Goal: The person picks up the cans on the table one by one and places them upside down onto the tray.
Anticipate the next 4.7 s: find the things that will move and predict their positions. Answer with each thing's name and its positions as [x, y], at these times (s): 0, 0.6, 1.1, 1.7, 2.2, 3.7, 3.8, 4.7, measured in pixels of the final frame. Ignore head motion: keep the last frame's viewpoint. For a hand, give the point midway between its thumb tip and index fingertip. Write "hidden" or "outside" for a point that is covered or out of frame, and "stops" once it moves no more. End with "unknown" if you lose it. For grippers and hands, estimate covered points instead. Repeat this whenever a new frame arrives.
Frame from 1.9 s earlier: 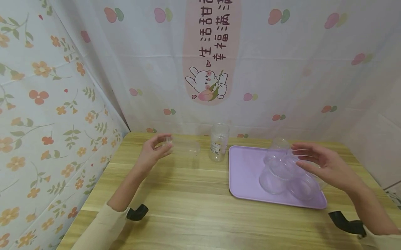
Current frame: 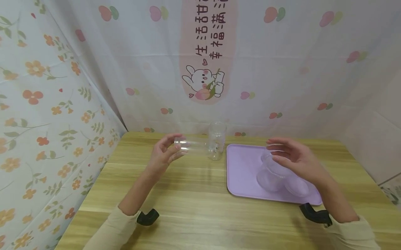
small clear plastic can: [194, 147] [201, 147] [205, 148] [206, 149] [207, 150] [216, 152] [218, 152] [223, 151]
left hand: [183, 141] [188, 142] [193, 142] [195, 143] [195, 143] [204, 146] [205, 146] [210, 145]
right hand: [275, 151] [262, 151] [257, 151] [255, 151] [252, 151] [245, 152] [244, 153] [241, 153]

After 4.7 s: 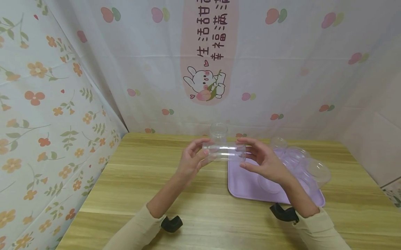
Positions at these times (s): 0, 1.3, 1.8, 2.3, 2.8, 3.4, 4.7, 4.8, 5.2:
small clear plastic can: [224, 152] [235, 148] [243, 146] [249, 144] [255, 141] [257, 141] [257, 149] stops
left hand: [212, 146] [213, 141] [207, 135] [211, 130] [218, 126] [225, 128] stops
right hand: [242, 154] [254, 149] [263, 145] [268, 145] [272, 144] [270, 143] [262, 144] stops

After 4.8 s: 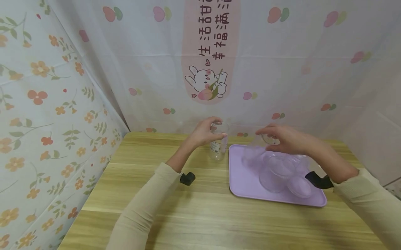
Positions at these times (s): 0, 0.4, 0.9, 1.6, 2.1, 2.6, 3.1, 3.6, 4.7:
tall clear plastic can with patterned label: [218, 142] [218, 142] [218, 142] [218, 142] [218, 142] [218, 143] [218, 142] [214, 144] [200, 149]
right hand: [264, 143] [264, 143] [263, 145] [260, 146] [257, 145] [256, 145] [261, 140] [271, 140] [296, 150]

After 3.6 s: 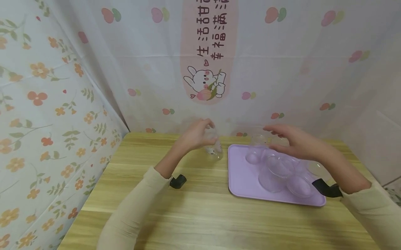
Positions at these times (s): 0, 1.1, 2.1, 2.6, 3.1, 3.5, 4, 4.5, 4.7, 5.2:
tall clear plastic can with patterned label: [212, 144] [199, 149] [193, 146] [196, 146] [200, 147] [204, 149] [207, 150] [209, 151] [210, 151] [213, 151]
left hand: [217, 134] [185, 145] [174, 144] [177, 145] [181, 145] [184, 146] [187, 146] [189, 147] [190, 147] [193, 147]
right hand: [270, 140] [294, 149] [293, 153] [289, 152] [281, 151] [276, 151] [270, 150] [264, 150] [261, 151] [256, 152]

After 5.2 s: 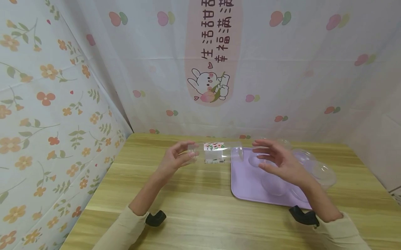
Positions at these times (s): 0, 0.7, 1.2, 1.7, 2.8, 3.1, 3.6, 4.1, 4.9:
tall clear plastic can with patterned label: [216, 153] [222, 155] [226, 156] [230, 157] [229, 159] [229, 160] [228, 160] [229, 161] [235, 158]
left hand: [196, 149] [202, 151] [207, 151] [210, 152] [208, 154] [208, 155] [206, 156] [205, 157] [201, 156]
right hand: [260, 155] [257, 156] [255, 156] [251, 157] [249, 160] [249, 161] [248, 162] [248, 162] [256, 159]

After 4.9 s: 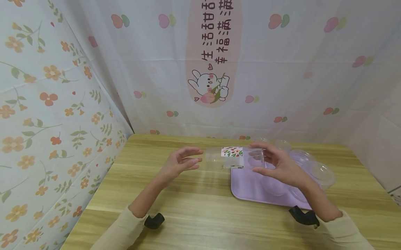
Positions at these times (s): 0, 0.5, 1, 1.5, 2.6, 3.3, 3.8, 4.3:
tall clear plastic can with patterned label: [234, 158] [239, 157] [243, 157] [248, 157] [257, 158] [258, 160] [252, 165] [249, 166]
left hand: [201, 156] [198, 156] [196, 156] [193, 155] [178, 161] stops
right hand: [255, 159] [258, 159] [263, 158] [268, 159] [275, 158] [270, 155] [258, 156] [251, 156]

